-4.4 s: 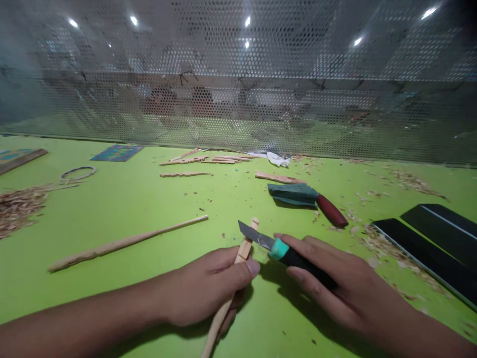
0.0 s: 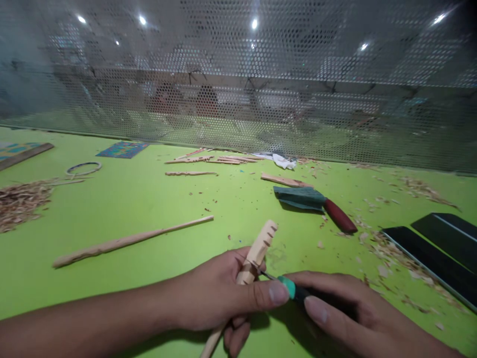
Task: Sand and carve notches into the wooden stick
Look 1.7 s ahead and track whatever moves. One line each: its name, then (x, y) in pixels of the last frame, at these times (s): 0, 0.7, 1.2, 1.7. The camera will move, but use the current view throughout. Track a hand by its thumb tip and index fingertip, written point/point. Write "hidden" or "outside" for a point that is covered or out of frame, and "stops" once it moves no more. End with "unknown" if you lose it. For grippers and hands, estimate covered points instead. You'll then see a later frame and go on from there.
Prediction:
left hand: (294, 294)/(275, 291) (293, 282)/(259, 308) (285, 271)/(262, 288) (285, 270)/(270, 296)

